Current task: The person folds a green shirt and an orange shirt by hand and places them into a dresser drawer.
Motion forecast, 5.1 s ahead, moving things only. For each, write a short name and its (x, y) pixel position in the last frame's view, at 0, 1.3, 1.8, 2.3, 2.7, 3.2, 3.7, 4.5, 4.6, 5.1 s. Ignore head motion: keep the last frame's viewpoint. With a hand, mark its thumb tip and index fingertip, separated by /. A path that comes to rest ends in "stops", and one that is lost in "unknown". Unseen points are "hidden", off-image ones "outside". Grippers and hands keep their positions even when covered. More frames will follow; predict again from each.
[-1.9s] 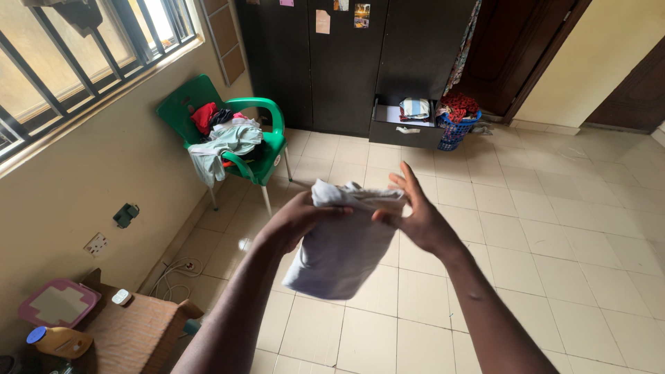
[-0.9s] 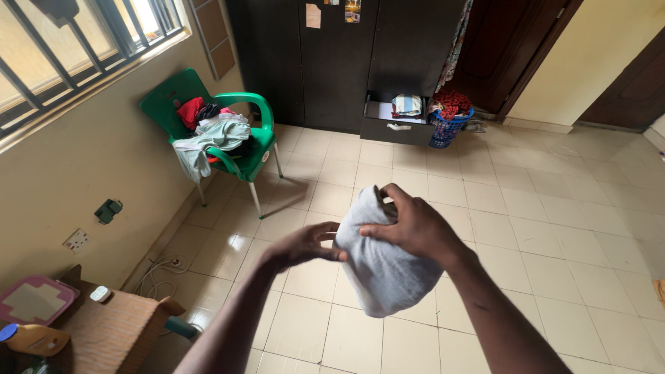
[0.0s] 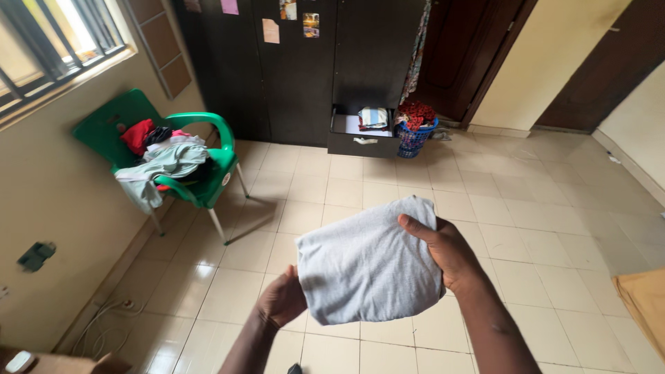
folded light grey shirt: (369, 262) (377, 150) (386, 117) (380, 94) (377, 84) (380, 81) (367, 114) (370, 118) (368, 121) (363, 128)
left hand: (290, 265)/(321, 258) (348, 142)/(354, 153) (357, 111)/(359, 123) (355, 92)/(359, 105) (358, 80)/(360, 88) (362, 88)/(364, 87) (346, 129)/(348, 128) (353, 115)/(352, 129) (352, 120)/(352, 129) (345, 124)/(345, 130)
right hand: (403, 219)/(399, 220) (409, 149)/(411, 158) (416, 113)/(416, 124) (406, 91)/(407, 102) (401, 87)/(404, 99) (400, 84)/(399, 94) (386, 113)/(390, 119) (388, 117)/(388, 123) (386, 121)/(386, 125) (384, 130)/(388, 133)

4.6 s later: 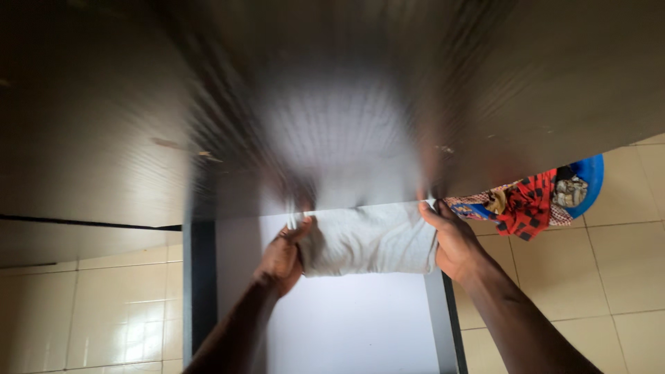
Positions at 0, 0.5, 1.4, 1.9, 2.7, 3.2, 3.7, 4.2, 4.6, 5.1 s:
folded light grey shirt: (366, 239) (350, 255) (340, 279) (340, 266) (348, 263) (340, 250) (340, 250) (340, 250) hidden hidden
left hand: (308, 221)/(314, 219) (291, 233)/(294, 235) (274, 257)/(232, 254) (333, 266)/(319, 231) (343, 266)/(331, 236) (342, 287)/(314, 237) (336, 283)/(297, 238) (293, 147)/(249, 134) (156, 200)/(137, 173) outside
right hand: (423, 205)/(417, 194) (409, 211)/(419, 206) (394, 281)/(403, 256) (342, 249)/(376, 196) (339, 255)/(372, 205) (363, 271)/(383, 210) (387, 302)/(386, 255) (366, 126)/(368, 105) (310, 113)/(297, 82) outside

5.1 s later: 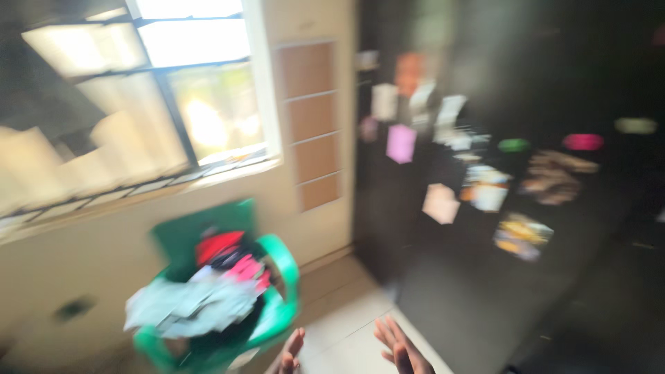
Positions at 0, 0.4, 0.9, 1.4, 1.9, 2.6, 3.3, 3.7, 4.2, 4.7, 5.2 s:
left hand: (295, 338)/(295, 320) outside outside unknown
right hand: (400, 351)/(387, 320) outside/(226, 359) outside outside unknown

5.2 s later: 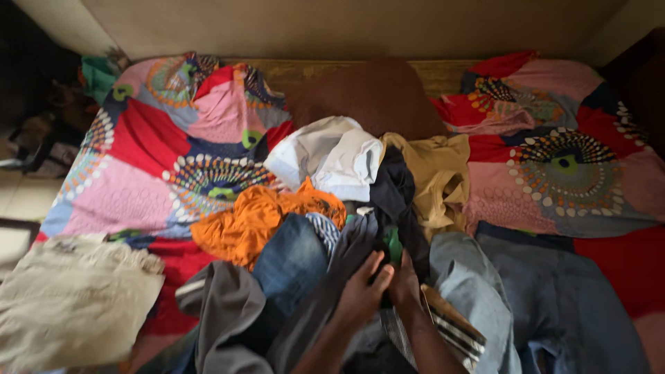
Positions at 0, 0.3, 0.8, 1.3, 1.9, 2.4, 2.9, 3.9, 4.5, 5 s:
green shirt: (394, 244) (391, 241) (404, 240) (422, 280) outside hidden hidden hidden hidden hidden
left hand: (390, 266)/(381, 248) (387, 273)/(375, 259) (359, 334)/(344, 298) (362, 343)/(353, 314) (581, 287)/(505, 280) (602, 286)/(584, 265) unknown
right hand: (388, 262)/(402, 249) (391, 250)/(389, 252) (398, 261)/(410, 254) (434, 306)/(424, 306) unknown

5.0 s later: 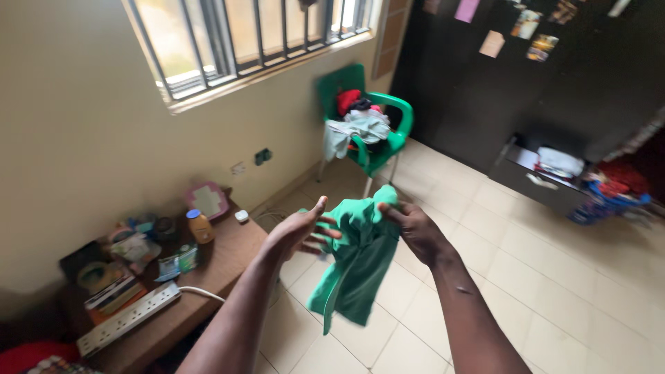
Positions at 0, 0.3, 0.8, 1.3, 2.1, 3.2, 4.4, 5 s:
green shirt: (357, 255) (366, 272) (432, 257) (460, 255) (419, 289) (466, 268) (461, 269) (437, 257)
left hand: (326, 200)/(335, 221) (365, 240)/(366, 251) (346, 281)/(341, 269) (428, 214)/(432, 216) (455, 212)/(444, 208) (395, 225)/(393, 210) (387, 171)/(380, 175) (400, 156)/(395, 157)
right hand: (384, 202)/(370, 205) (389, 218)/(385, 223) (514, 186)/(495, 185) (570, 192)/(559, 185) (447, 233)/(440, 215) (642, 204)/(640, 203) (614, 252)/(607, 246) (543, 241)/(535, 227)

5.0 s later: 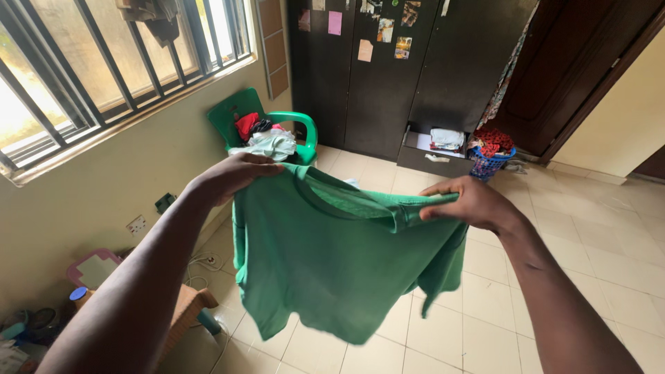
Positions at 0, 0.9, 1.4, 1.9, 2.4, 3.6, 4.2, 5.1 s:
green shirt: (343, 255) (354, 266) (348, 268) (361, 254) (372, 261) (367, 246) (341, 232) (349, 240)
left hand: (281, 167)/(284, 168) (339, 185)/(341, 198) (346, 172)/(345, 184) (335, 224)/(351, 196) (350, 235)/(350, 226) (360, 177)/(346, 164) (339, 154)/(328, 138) (285, 195)/(288, 170)
right hand: (425, 211)/(419, 199) (368, 187)/(377, 210) (344, 226)/(347, 200) (372, 213)/(359, 205) (396, 209)/(381, 202) (388, 223)/(390, 211) (395, 219)/(394, 211) (409, 170)/(410, 168)

